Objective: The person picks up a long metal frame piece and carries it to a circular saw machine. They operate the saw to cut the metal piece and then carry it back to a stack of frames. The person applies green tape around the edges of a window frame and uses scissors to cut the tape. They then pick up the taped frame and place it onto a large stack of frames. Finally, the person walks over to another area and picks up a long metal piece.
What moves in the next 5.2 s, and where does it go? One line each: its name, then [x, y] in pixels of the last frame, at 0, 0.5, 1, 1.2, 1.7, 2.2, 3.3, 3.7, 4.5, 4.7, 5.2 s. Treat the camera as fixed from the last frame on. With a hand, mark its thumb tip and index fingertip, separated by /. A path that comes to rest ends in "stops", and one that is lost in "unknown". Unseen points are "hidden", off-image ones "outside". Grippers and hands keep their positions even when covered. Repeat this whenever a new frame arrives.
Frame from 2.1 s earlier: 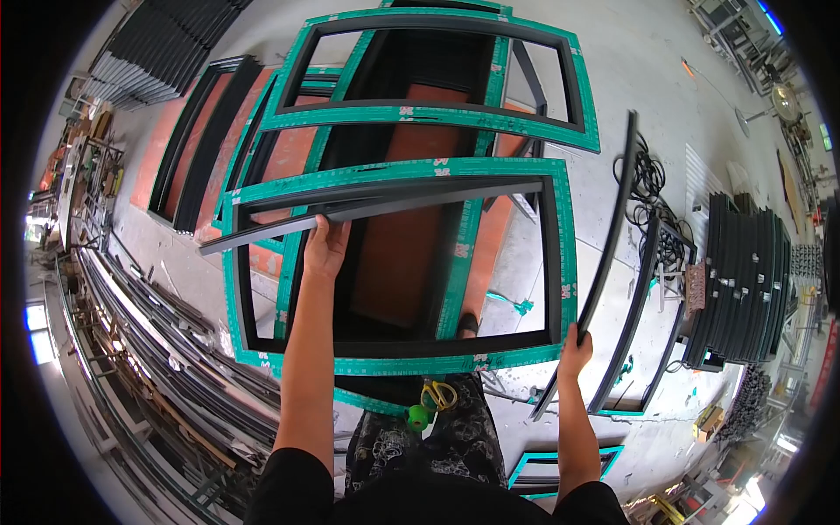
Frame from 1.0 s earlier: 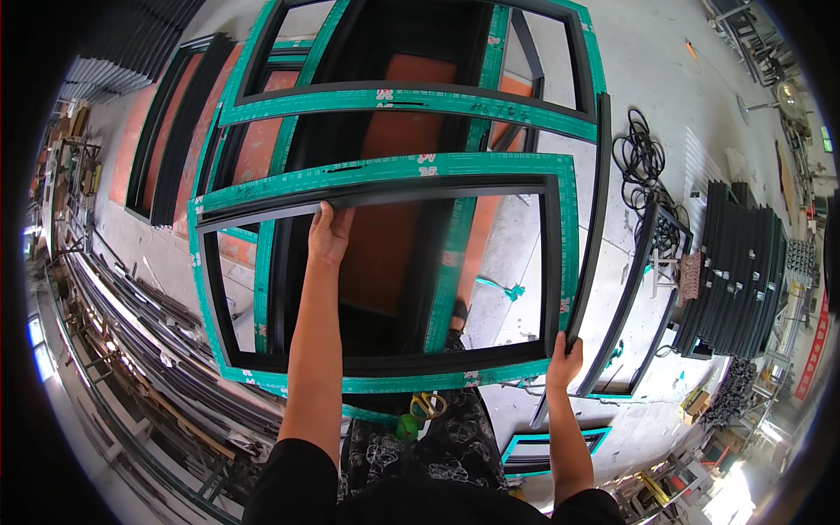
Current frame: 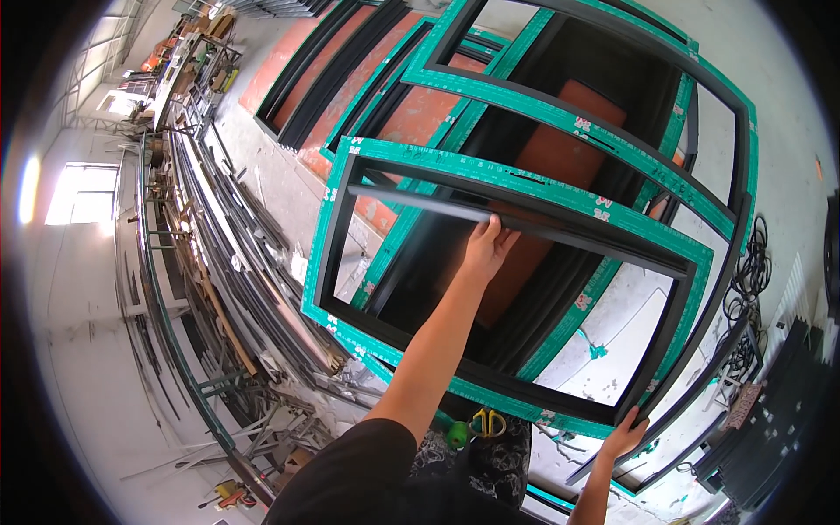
long dark metal strip: [522, 226] [521, 216] [526, 206] [530, 203] [533, 206] [537, 210] [531, 196] [518, 191] [522, 194] [543, 192] [543, 192]
long dark metal strip: [700, 335] [696, 331] [691, 335] [692, 343] [670, 358] [676, 347] stops
left hand: [492, 215]/[502, 214] [499, 207]/[508, 208] [506, 197]/[513, 198] [512, 190]/[516, 192] [500, 190]/[506, 190] [495, 190]/[502, 191] [493, 184]/[493, 192] [458, 172]/[443, 135] [441, 175]/[432, 142] [444, 261]/[439, 239] [475, 362]/[478, 345]
right hand: [637, 409]/[638, 414] [635, 407]/[636, 414] [634, 409]/[637, 414] [633, 411]/[634, 418] [618, 420]/[637, 423] [593, 246]/[616, 204] [597, 234]/[623, 199] [608, 236]/[630, 199] [592, 227]/[616, 193] [620, 311]/[644, 294] [646, 415]/[660, 412]

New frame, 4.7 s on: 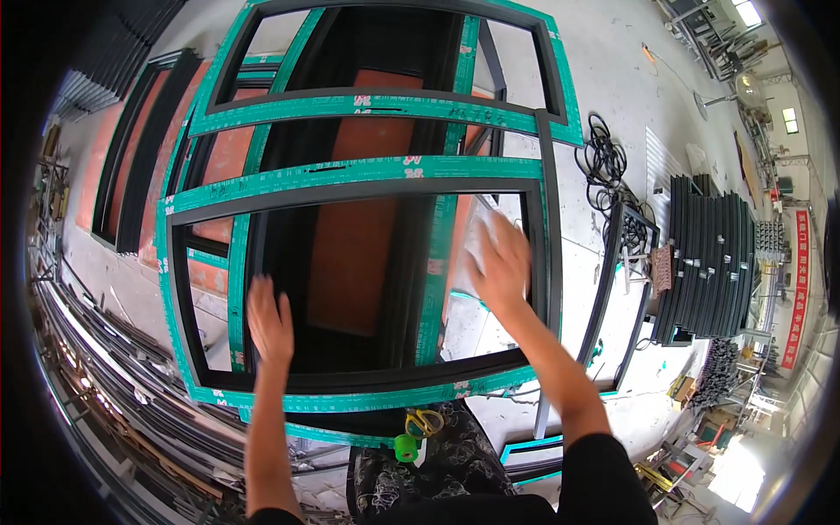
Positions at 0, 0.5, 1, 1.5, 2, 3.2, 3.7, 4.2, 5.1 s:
long dark metal strip: [554, 269] [555, 250] [348, 384] [345, 376] [372, 373] [394, 375] [400, 379] [365, 382] [358, 379]
left hand: [282, 297]/[267, 279] [359, 377]/[350, 359] [361, 385]/[339, 362] [343, 375]/[328, 363] [330, 374]/[317, 363] [323, 376]/[315, 374] [317, 377]/[314, 378] [323, 375]/[317, 366] [347, 380]/[324, 364]
right hand: [469, 253]/[482, 224] [563, 326]/[575, 316] [408, 374]/[411, 357] [394, 373]/[400, 357] [385, 373]/[390, 358] [488, 396]/[497, 343] [487, 393]/[497, 351] [492, 364]/[507, 348] [484, 347]/[502, 328]

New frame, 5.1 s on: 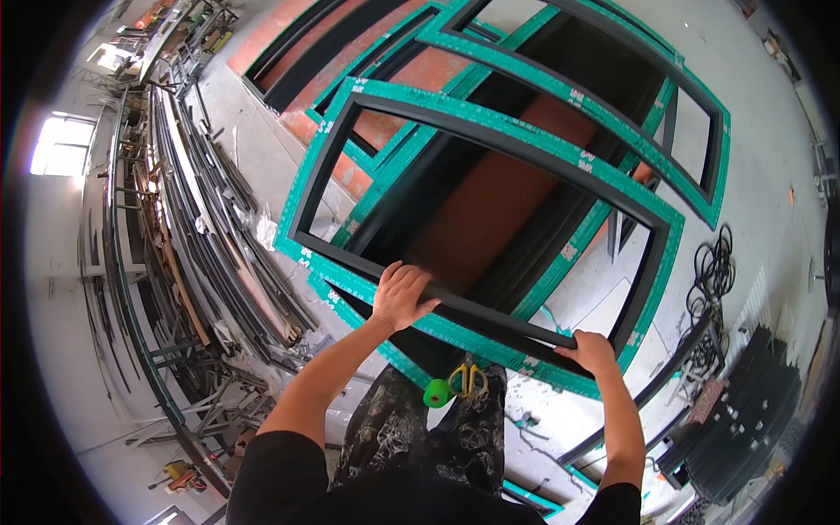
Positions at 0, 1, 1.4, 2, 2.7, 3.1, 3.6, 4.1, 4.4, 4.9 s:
long dark metal strip: [453, 302] [394, 470] outside [281, 522] [247, 505] [245, 498] stops
yellow circular saw head with handle: [181, 475] [181, 475] [181, 475] [181, 475] [181, 475] [181, 475] [177, 472] [189, 443] stops
left hand: [438, 300]/[428, 275] [395, 482]/[382, 478] outside outside [247, 502]/[247, 505] [248, 499]/[248, 502] [236, 488]/[239, 494] stops
right hand: [557, 351]/[579, 345] [426, 451]/[413, 449] outside [243, 505]/[240, 504] [185, 492]/[184, 494] [157, 496]/[156, 498] [156, 485]/[155, 480] [189, 458]/[187, 455] stops

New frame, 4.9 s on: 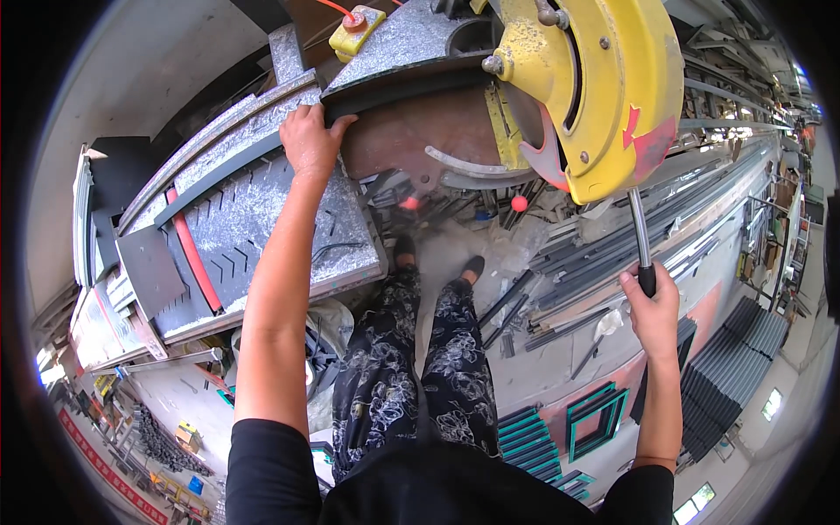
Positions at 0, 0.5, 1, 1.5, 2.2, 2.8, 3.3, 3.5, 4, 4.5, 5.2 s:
long dark metal strip: [312, 121] [312, 120] [311, 121] [307, 124] [313, 125] [340, 140] [453, 340] [439, 407] [456, 446] [492, 473] [509, 474]
yellow circular saw head with handle: [597, 89] [590, 94] [572, 101] [579, 85] [555, 86] outside outside stops
left hand: [352, 117]/[323, 118] [352, 117]/[322, 119] [353, 118]/[324, 118] [349, 120]/[321, 122] [352, 117]/[324, 120] [351, 161]/[354, 133] [489, 423]/[486, 406] [474, 485]/[481, 461] [499, 483]/[509, 479] [531, 500]/[538, 495] [532, 497]/[537, 493]
right hand: [623, 277]/[632, 282] [613, 272]/[621, 279] [589, 260]/[598, 267] [639, 278]/[647, 283] [581, 256]/[594, 267] unknown

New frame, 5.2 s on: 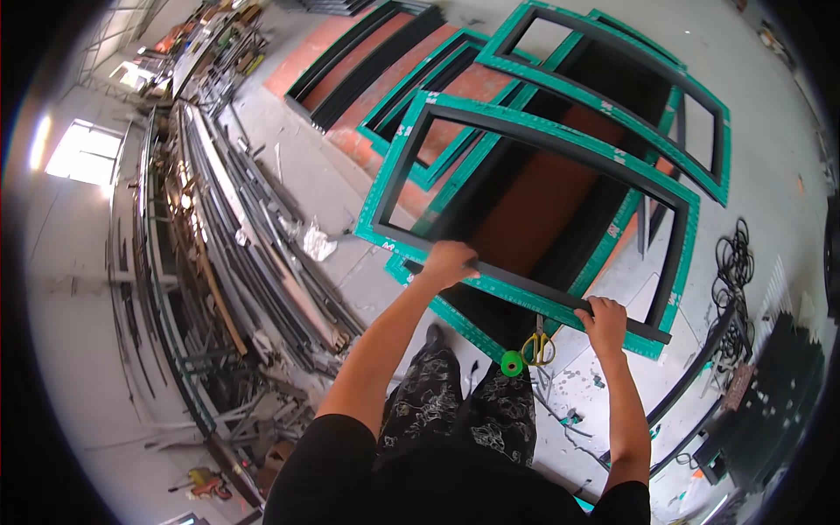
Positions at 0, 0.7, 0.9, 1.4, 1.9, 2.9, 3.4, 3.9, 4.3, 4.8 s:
green-edged window frame: [532, 213] [538, 215] [553, 219] [550, 218] [548, 222] [549, 222] [556, 223] [551, 222] [548, 217] [543, 213]
left hand: [477, 277]/[473, 260] [474, 266]/[466, 262] [481, 262]/[474, 259] [478, 275]/[474, 256] [460, 275]/[472, 252] [510, 282]/[501, 270] [527, 286]/[517, 279] [518, 285]/[509, 277] [521, 290]/[518, 275] [438, 269]/[446, 249]
right hand: [579, 312]/[590, 301] [564, 302]/[574, 301] [567, 305]/[577, 305] [569, 307]/[574, 305] [578, 317]/[581, 303] [504, 368]/[513, 348] [654, 334]/[656, 343] [649, 330]/[651, 341] [632, 348]/[651, 352] [500, 364]/[528, 360]

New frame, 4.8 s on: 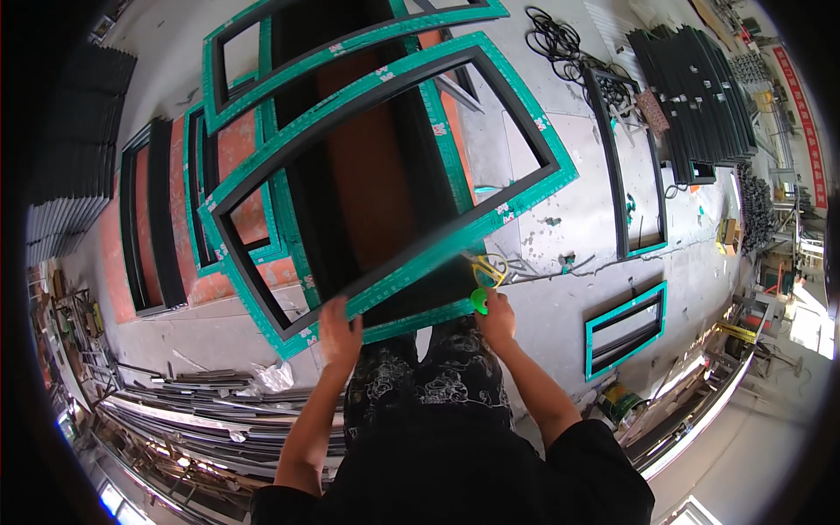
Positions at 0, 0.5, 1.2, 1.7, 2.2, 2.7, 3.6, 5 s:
green tape roll: [482, 301] [436, 322] [452, 326] [436, 311] [415, 270] [396, 232] [376, 234] [402, 276]
left hand: [357, 317]/[344, 299] [433, 336]/[428, 305] [430, 318]/[430, 315] [374, 267]/[381, 271] [382, 231]/[381, 232] [396, 242]/[386, 214] [381, 238]/[377, 232] [406, 298]/[399, 268]
right hand: [475, 313]/[489, 288] [457, 320]/[445, 300] [471, 308]/[442, 304] [445, 297]/[437, 301] [421, 260]/[410, 254] [407, 235]/[399, 238] [397, 255]/[404, 267] [421, 282]/[402, 288]

